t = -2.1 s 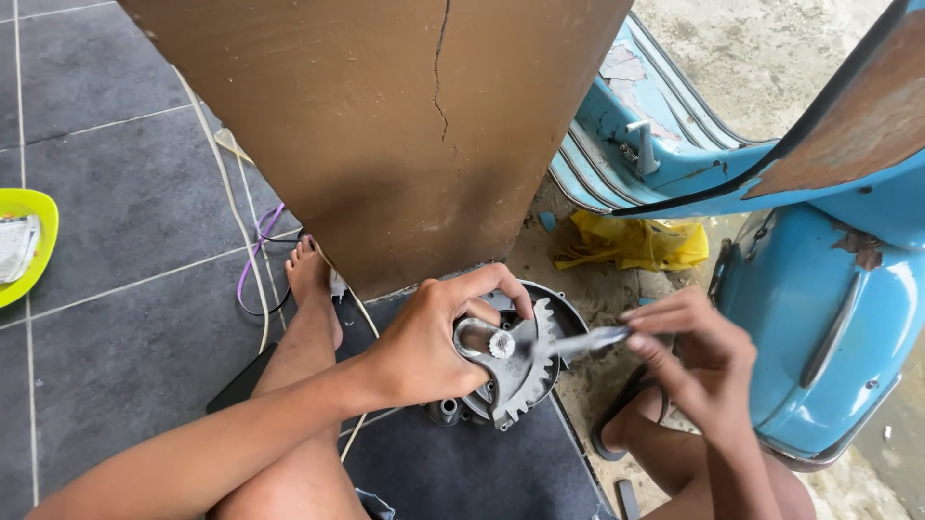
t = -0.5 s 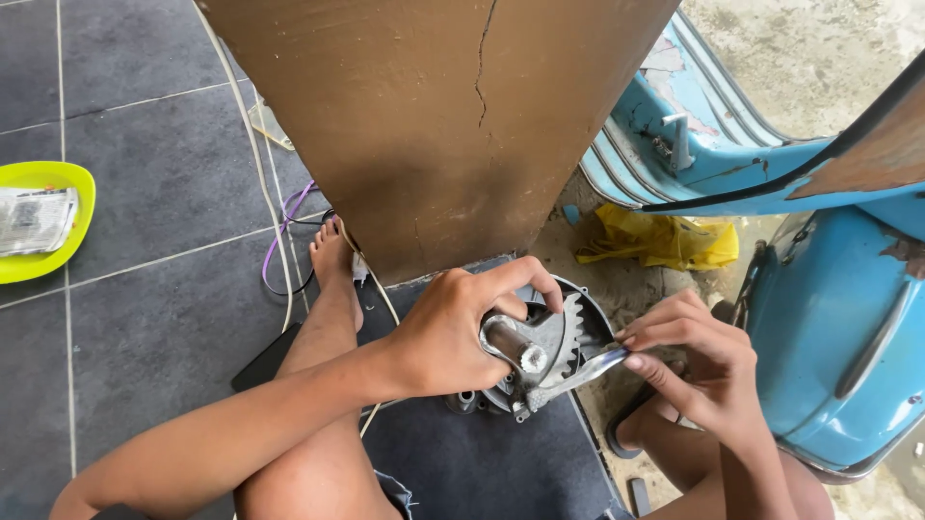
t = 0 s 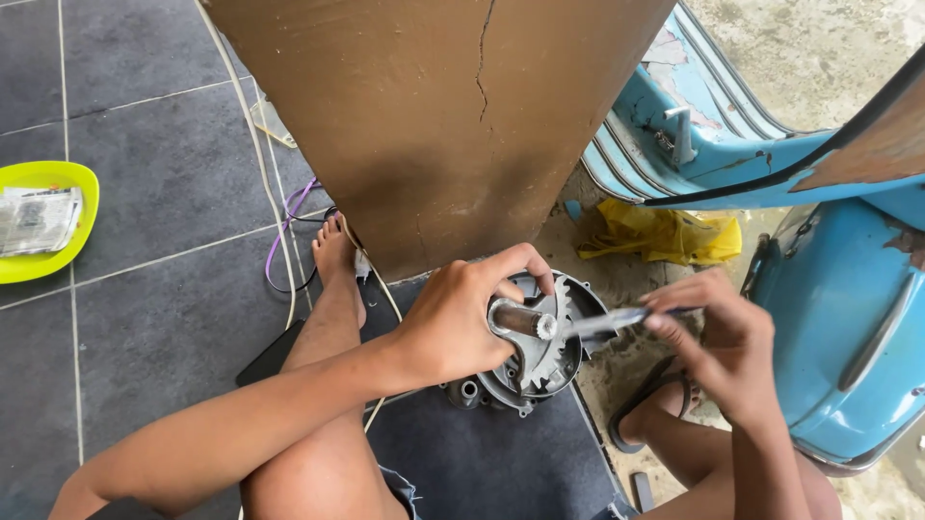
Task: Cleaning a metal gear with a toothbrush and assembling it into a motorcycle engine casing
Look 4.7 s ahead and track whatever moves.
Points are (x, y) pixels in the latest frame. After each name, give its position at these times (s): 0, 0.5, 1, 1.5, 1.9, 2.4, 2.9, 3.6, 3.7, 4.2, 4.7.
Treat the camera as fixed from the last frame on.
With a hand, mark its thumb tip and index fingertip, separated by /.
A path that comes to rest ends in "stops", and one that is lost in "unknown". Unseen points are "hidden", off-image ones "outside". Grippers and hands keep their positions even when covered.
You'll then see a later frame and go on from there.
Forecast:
metal sector gear with shaft: (538, 342) (536, 356) (533, 374) (533, 379) (537, 380) (540, 373) (536, 387) (543, 379) (548, 372) (544, 354) (542, 359)
clear and purple toothbrush: (610, 321) (612, 325) (586, 369) (592, 349) (596, 347) (622, 328) (585, 361) (617, 353) (573, 388) (597, 334) (643, 368)
left hand: (511, 338)/(540, 294) (505, 351)/(542, 315) (493, 364)/(555, 341) (502, 370)/(553, 344) (488, 372)/(564, 334) (498, 367)/(574, 308) (493, 375)/(581, 316) (506, 382)/(575, 326) (515, 373)/(571, 320) (511, 359)/(557, 301) (506, 358)/(557, 303)
right hand: (645, 325)/(649, 313) (652, 328)/(654, 317) (608, 361)/(613, 361) (622, 338)/(620, 333) (617, 328)/(616, 328) (668, 296)/(656, 309) (627, 330)/(607, 344) (668, 316)/(655, 332) (621, 355)/(606, 358) (656, 321)/(621, 324) (688, 346)/(682, 338)

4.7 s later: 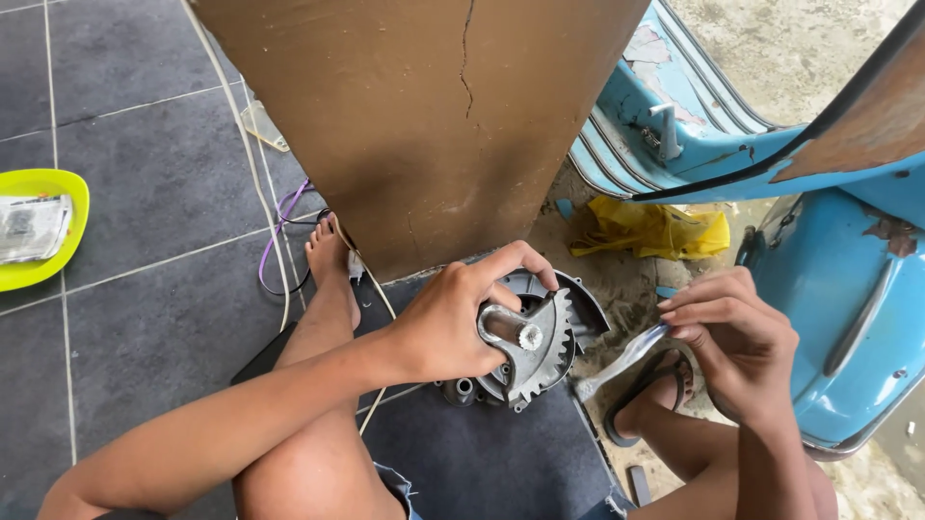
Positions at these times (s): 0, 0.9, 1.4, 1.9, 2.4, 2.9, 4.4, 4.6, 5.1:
metal sector gear with shaft: (532, 347) (532, 361) (529, 378) (528, 370) (526, 369) (532, 363) (539, 383) (531, 386) (522, 404)
clear and purple toothbrush: (632, 354) (574, 370) (614, 331) (599, 343) (570, 372) (610, 331) (598, 325) (594, 338) (576, 368)
left hand: (497, 347)/(545, 291) (482, 362)/(552, 304) (502, 380)/(566, 322) (493, 366)/(557, 309) (487, 369)/(557, 312) (501, 362)/(558, 310) (543, 438)/(574, 309) (580, 384)/(568, 292) (461, 232)/(465, 221)
right hand: (674, 330)/(668, 324) (619, 331)/(608, 339) (665, 296)/(655, 309) (652, 305)/(641, 322) (626, 335)/(606, 346) (663, 299)/(652, 312) (540, 355)/(519, 361) (541, 368)/(521, 373) (533, 392)/(541, 411)

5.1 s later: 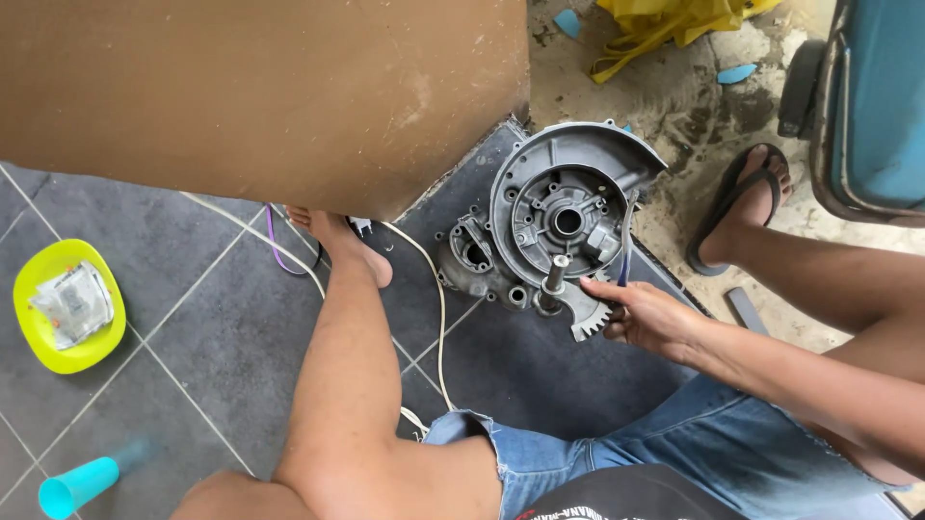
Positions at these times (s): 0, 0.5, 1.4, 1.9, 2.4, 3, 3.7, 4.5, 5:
metal sector gear with shaft: (575, 302) (566, 278) (552, 245) (578, 221) (584, 291) (552, 299) (526, 283) (540, 276) (552, 282)
clear and purple toothbrush: (626, 241) (625, 215) (630, 164) (678, 119) (680, 164) (597, 263) (570, 222) (595, 227) (592, 253)
left hand: (396, 176)/(400, 153) (338, 206)/(302, 190) (302, 190)/(278, 212) (515, 388)/(576, 339) (576, 325)/(584, 250) (531, 303)/(553, 276) (508, 302)/(535, 241) (499, 301)/(498, 205) (357, 149)/(278, 154)
right hand: (583, 285)/(599, 302) (572, 264)/(594, 281) (554, 216)/(565, 241) (589, 192)/(578, 201) (592, 264)/(588, 280) (583, 289)/(551, 284) (562, 277)/(561, 258) (550, 275)/(588, 309) (553, 287)/(598, 321)

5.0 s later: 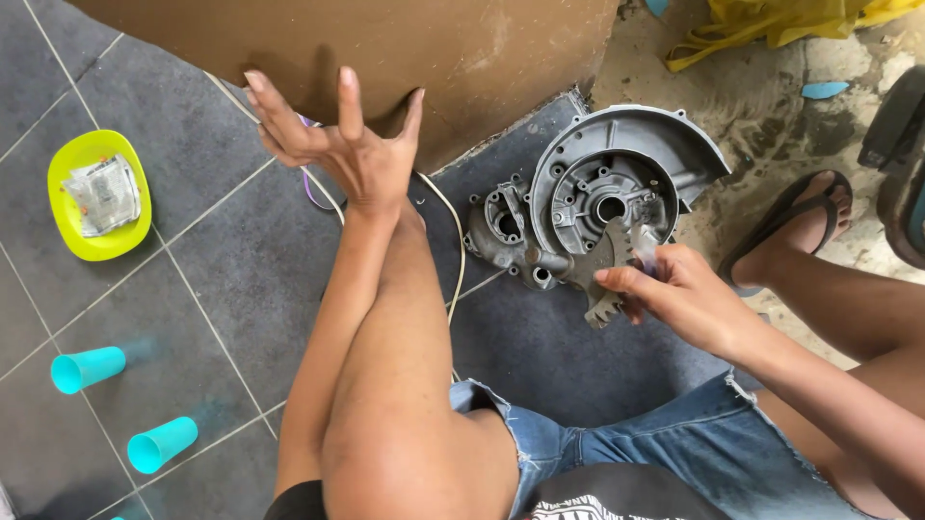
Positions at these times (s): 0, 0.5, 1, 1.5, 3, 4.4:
metal sector gear with shaft: (596, 270) (579, 268) (578, 267) (574, 268) (582, 269) (567, 274)
clear and purple toothbrush: (646, 248) (628, 242) (621, 241) (620, 242) (635, 226) (618, 226)
left hand: (423, 88)/(345, 74) (436, 111)/(312, 102) (434, 112)/(303, 112) (436, 121)/(324, 119) (443, 125)/(341, 125) (446, 127)/(341, 128)
right hand: (596, 275)/(635, 319) (584, 271)/(626, 307) (583, 275)/(627, 307) (581, 276)/(626, 306) (587, 276)/(638, 303) (574, 280)/(617, 304)

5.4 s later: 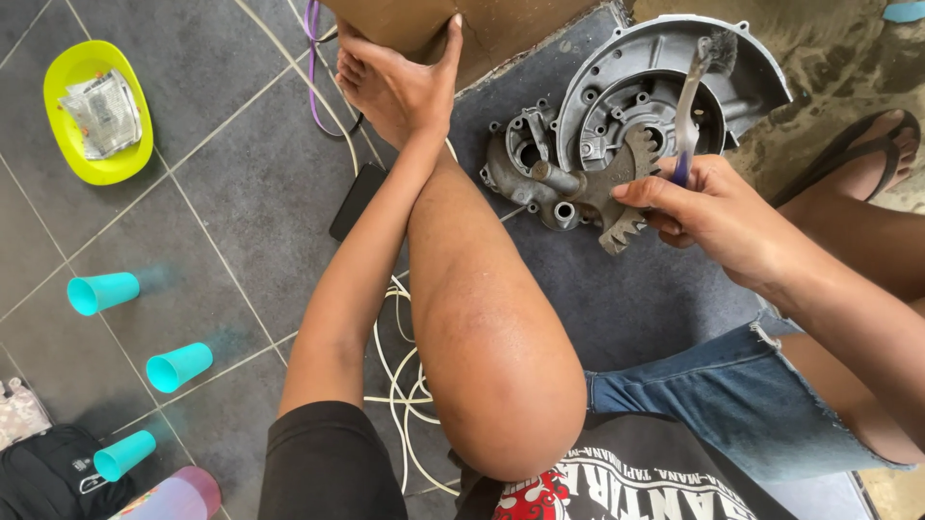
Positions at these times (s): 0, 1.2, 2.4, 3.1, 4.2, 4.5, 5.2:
metal sector gear with shaft: (606, 188) (601, 193) (608, 203) (603, 204) (582, 179) (590, 178) (593, 183)
clear and purple toothbrush: (687, 116) (678, 120) (678, 137) (666, 140) (656, 102) (666, 105) (666, 111)
right hand: (613, 193)/(682, 205) (609, 197)/(672, 216) (615, 208)/(670, 228) (609, 211)/(660, 230) (591, 182)/(647, 204) (597, 182)/(662, 204) (600, 188)/(661, 206)

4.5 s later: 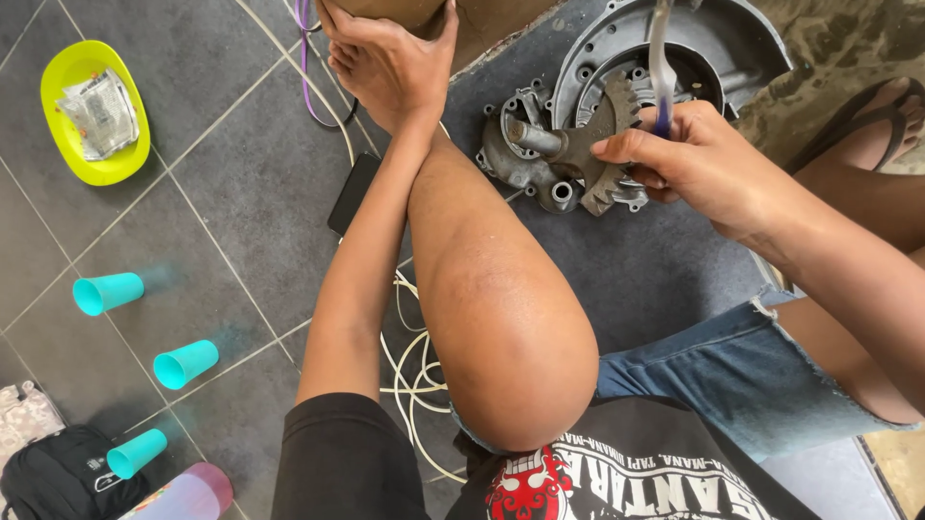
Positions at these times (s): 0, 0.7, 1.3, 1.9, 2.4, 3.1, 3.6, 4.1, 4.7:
metal sector gear with shaft: (585, 146) (589, 151) (581, 156) (582, 167) (581, 169) (573, 160) (586, 165) (570, 172) (570, 179)
clear and purple toothbrush: (661, 65) (661, 71) (644, 79) (637, 89) (631, 94) (630, 87) (644, 96) (617, 100) (608, 113)
left hand: outside outside (452, 0)/outside (455, 1)/outside (453, 9)/(327, 3) (456, 15)/(337, 3) stops
right hand: (593, 151)/(660, 169) (596, 156)/(660, 171) (591, 161)/(618, 184) (588, 169)/(630, 188) (588, 172)/(632, 192) (582, 164)/(623, 182) (593, 170)/(640, 187) (576, 176)/(624, 194) (575, 184)/(616, 209)

